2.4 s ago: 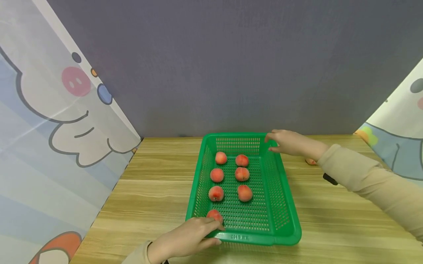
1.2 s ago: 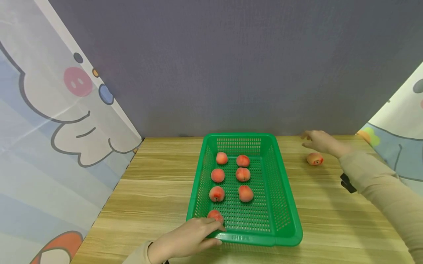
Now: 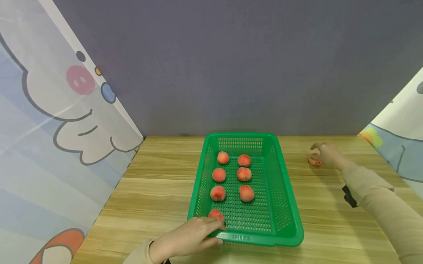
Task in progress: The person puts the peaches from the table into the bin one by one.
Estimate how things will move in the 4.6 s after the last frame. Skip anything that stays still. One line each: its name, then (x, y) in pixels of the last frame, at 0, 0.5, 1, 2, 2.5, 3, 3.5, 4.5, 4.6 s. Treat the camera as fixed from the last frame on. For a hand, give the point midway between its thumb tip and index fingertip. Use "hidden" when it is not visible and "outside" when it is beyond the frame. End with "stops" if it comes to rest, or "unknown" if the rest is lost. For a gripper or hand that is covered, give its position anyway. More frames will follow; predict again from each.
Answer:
orange-red peach: (316, 160) (315, 159) (315, 159) (313, 159) (312, 156) (309, 151) (304, 147) (285, 145) (283, 145)
right hand: (315, 154) (314, 156) (316, 159) (315, 160) (314, 155) (309, 151) (304, 147) (284, 148) (282, 149)

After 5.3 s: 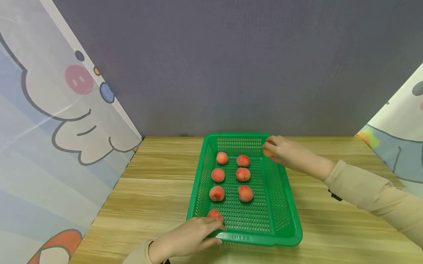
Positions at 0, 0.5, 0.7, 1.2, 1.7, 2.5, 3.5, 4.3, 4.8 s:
orange-red peach: (270, 150) (262, 154) (259, 158) (249, 172) (242, 184) (237, 201) hidden hidden hidden
right hand: (271, 157) (263, 162) (259, 166) (248, 180) (242, 190) (239, 211) (240, 227) (240, 230) (240, 232)

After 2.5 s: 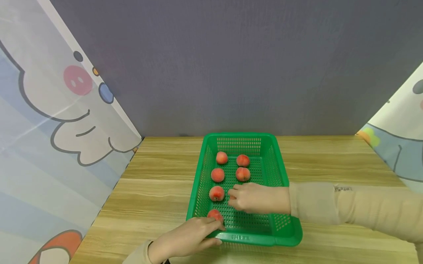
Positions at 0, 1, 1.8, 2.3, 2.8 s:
right hand: (239, 211) (239, 228) (240, 231) stops

